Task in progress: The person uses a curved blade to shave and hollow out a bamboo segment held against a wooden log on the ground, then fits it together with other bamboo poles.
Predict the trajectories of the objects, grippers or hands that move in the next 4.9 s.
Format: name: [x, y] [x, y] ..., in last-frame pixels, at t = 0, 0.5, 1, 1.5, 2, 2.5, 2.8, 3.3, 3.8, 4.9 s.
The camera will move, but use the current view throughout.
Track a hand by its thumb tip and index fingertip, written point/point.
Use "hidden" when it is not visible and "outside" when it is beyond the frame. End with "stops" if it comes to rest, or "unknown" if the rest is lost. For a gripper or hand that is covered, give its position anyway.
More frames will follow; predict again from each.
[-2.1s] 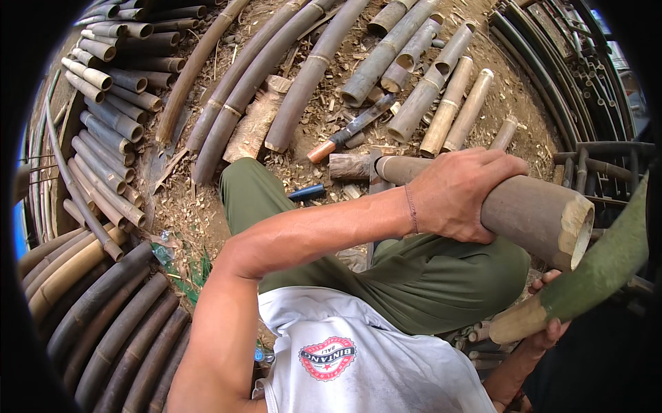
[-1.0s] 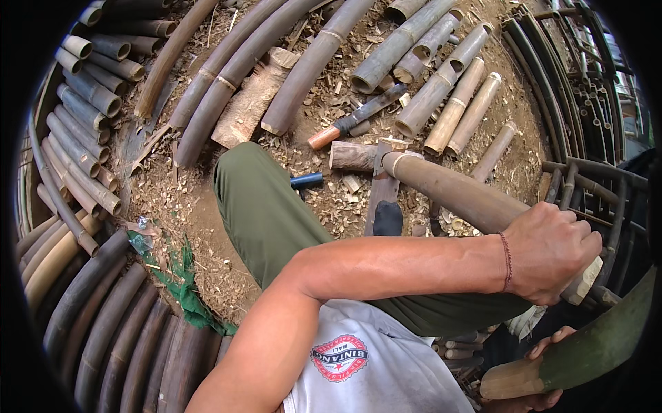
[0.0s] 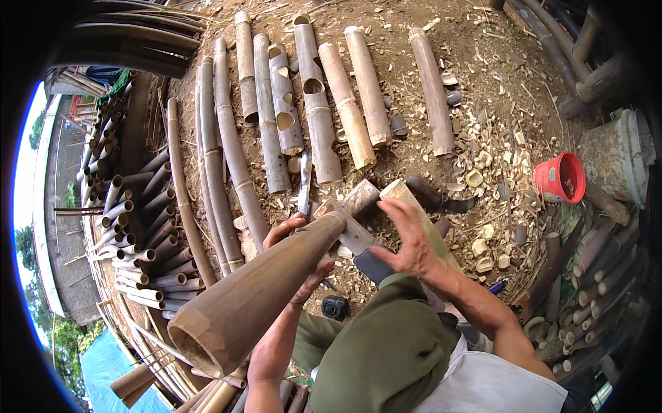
brown bamboo pole with trimmed ends: [271, 284] [275, 263] [267, 234] [259, 208] stops
green bamboo mallet: [426, 229] [324, 195] stops
curved knife with dark handle: [440, 198] [440, 198] [432, 192] [418, 110] [368, 212] [376, 204] [376, 246] [348, 242] [345, 269] [379, 228]
left hand: [338, 268]/[288, 220] [292, 262]/[263, 214] [273, 219]/[253, 220] [303, 231]/[296, 228] [360, 234]/[390, 219] [359, 221]/[368, 216] [365, 234]/[375, 252] [335, 281]/[321, 255] [323, 292]/[325, 279] [383, 265]/[368, 243]
right hand: [374, 257]/[382, 206] [258, 319]/[218, 252] [432, 196]/[416, 168] [435, 142]/[437, 104] [388, 213]/[370, 198] [374, 212]/[373, 207] [382, 250]/[376, 242] [342, 237]/[335, 236] [338, 256]/[338, 267] [355, 234]/[357, 231]

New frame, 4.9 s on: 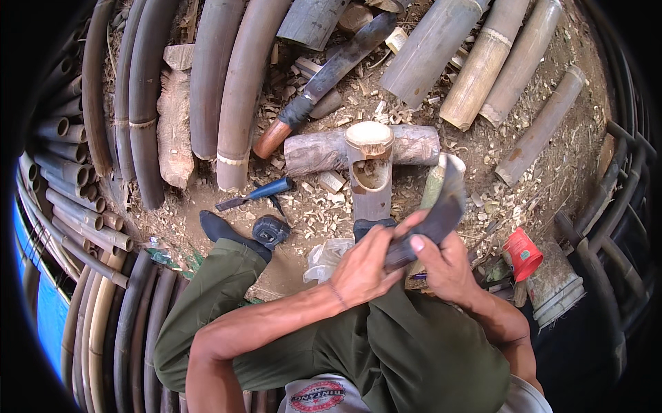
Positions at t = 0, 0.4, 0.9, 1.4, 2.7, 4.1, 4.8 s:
curved knife with dark handle: [426, 229] [438, 202] [392, 223] [436, 208] [400, 231] [386, 224] [341, 232]
left hand: [400, 269]/[398, 232] [418, 198]/[443, 207] [394, 210]/[405, 218] [405, 192]/[429, 187] [357, 280]/[348, 218] [382, 272]/[371, 245] [314, 260]/[311, 244]
right hand: [412, 236]/[406, 221] [449, 214]/[442, 193] [405, 241]/[398, 215] [441, 223]/[434, 195] [404, 226]/[393, 218] [381, 211]/[380, 220] [354, 220]/[341, 222]

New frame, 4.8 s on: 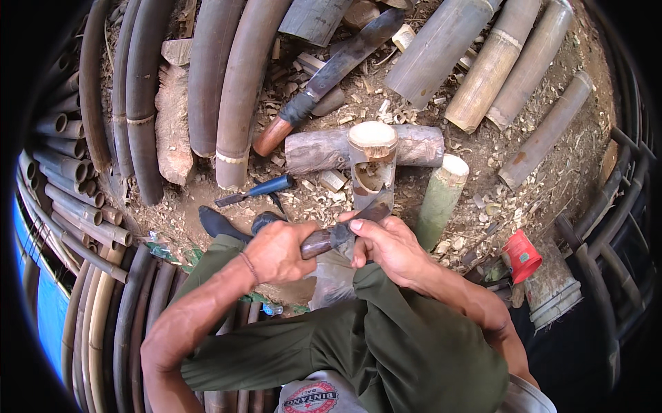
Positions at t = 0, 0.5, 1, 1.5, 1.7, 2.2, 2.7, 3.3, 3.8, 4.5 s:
brown bamboo pole with trimmed ends: [241, 72] [241, 72] [249, 98] [372, 268] outside outside outside outside outside [387, 399]
green bamboo mallet: [438, 206] [438, 206] [438, 206] [438, 206] [438, 206] [456, 208] hidden hidden [445, 250] [430, 211]
curved knife with dark handle: [341, 232] [483, 220] [477, 210] stops
left hand: [314, 260]/[311, 243] [292, 168]/[255, 137] [267, 250]/[270, 194] unknown
right hand: [355, 221]/[341, 222] [478, 200]/[487, 202] [435, 221]/[453, 188] [350, 300]/[348, 231] [396, 219]/[434, 190] [437, 235]/[477, 215] outside outside [429, 267]/[468, 243] outside

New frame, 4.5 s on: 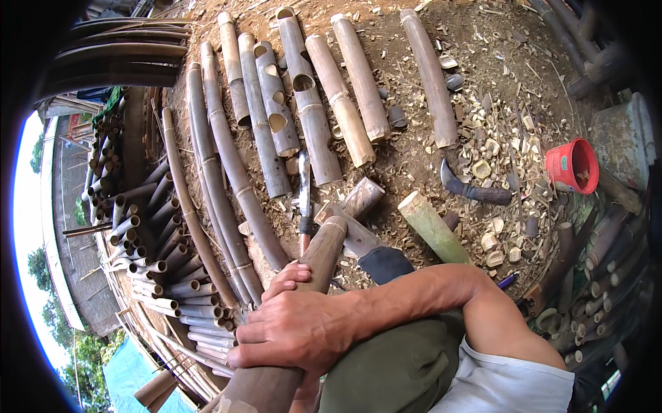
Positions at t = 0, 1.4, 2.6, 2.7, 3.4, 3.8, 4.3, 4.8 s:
brown bamboo pole with trimmed ends: [295, 315] [285, 247] [293, 255] stops
curved knife with dark handle: [471, 190] [468, 196] [348, 248] [344, 249] [346, 223] [346, 246] [342, 252] [340, 231]
left hand: [314, 298]/[268, 251] [289, 250]/[265, 246] [358, 244]/[375, 250] [357, 244]/[371, 256] [357, 227]/[376, 218] [359, 241]/[370, 257] [353, 245]/[358, 267] [353, 222]/[368, 240]
right hand: [284, 370]/[231, 350] [485, 204]/[474, 180] [369, 264]/[367, 245] [366, 266]/[363, 246] [376, 233]/[369, 220] [369, 260]/[370, 250] [354, 270]/[357, 256] [371, 235]/[366, 226]

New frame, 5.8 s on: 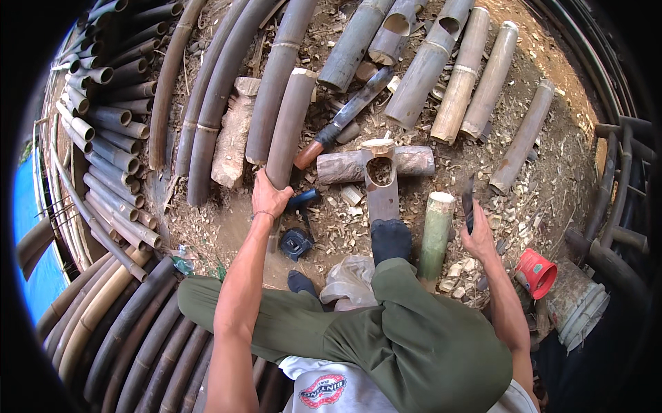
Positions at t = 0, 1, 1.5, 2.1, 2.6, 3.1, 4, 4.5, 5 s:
brown bamboo pole with trimmed ends: [281, 155] [438, 154] [464, 238] [437, 245] [438, 246] [440, 243] [449, 258] [363, 231] [436, 259]
green bamboo mallet: [434, 240] [489, 227] hidden hidden hidden hidden [514, 284] [424, 244] [424, 244]
curved knife with dark handle: [470, 212] hidden hidden hidden hidden hidden [472, 241] stops
left hand: [289, 188]/[266, 171] [440, 224]/[437, 119] [444, 261]/[470, 212] [461, 304]/[499, 260] [467, 315]/[501, 271] [469, 312]/[499, 273] [448, 289]/[491, 237] [395, 235]/[397, 162] [397, 232]/[390, 179]
right hand: [463, 224]/[471, 199] [465, 281]/[493, 253] unknown

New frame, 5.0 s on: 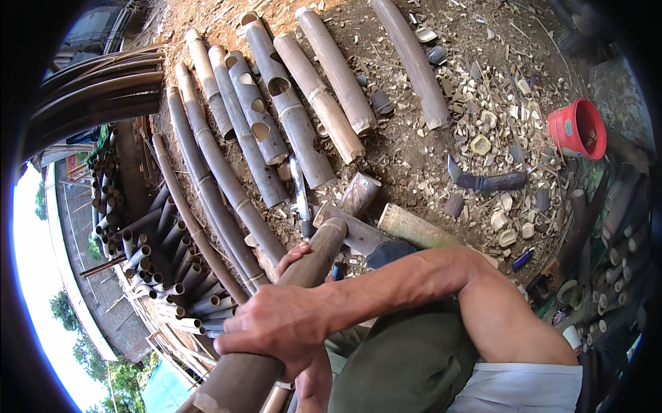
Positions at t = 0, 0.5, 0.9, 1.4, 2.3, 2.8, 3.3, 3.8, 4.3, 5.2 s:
brown bamboo pole with trimmed ends: [284, 305] [162, 316] [255, 235] [260, 230] stops
green bamboo mallet: [429, 235] [425, 234] [421, 233] [430, 226] [410, 175] [321, 229] [283, 266] [284, 283] [298, 247] [285, 265]
blue-handled chisel: [322, 291] [322, 291] [322, 291] [324, 293] [298, 225] [298, 243] [297, 254] [293, 252] [288, 250] [293, 265]
left hand: [339, 275]/[295, 256] [233, 298]/[241, 273] [270, 229]/[247, 230] [342, 278]/[335, 273] [338, 204]/[323, 189] [336, 217]/[323, 201] [329, 231]/[318, 219] [325, 242]/[319, 228] [331, 221]/[309, 203] [326, 235]/[314, 223]
right hand: [287, 375]/[247, 356] [179, 357]/[151, 286] [450, 245]/[458, 210] [464, 257]/[466, 215] [453, 259]/[437, 183] [383, 252]/[364, 172] [358, 288]/[319, 215] [346, 292]/[303, 231] [354, 261]/[343, 160] [354, 264]/[304, 202]

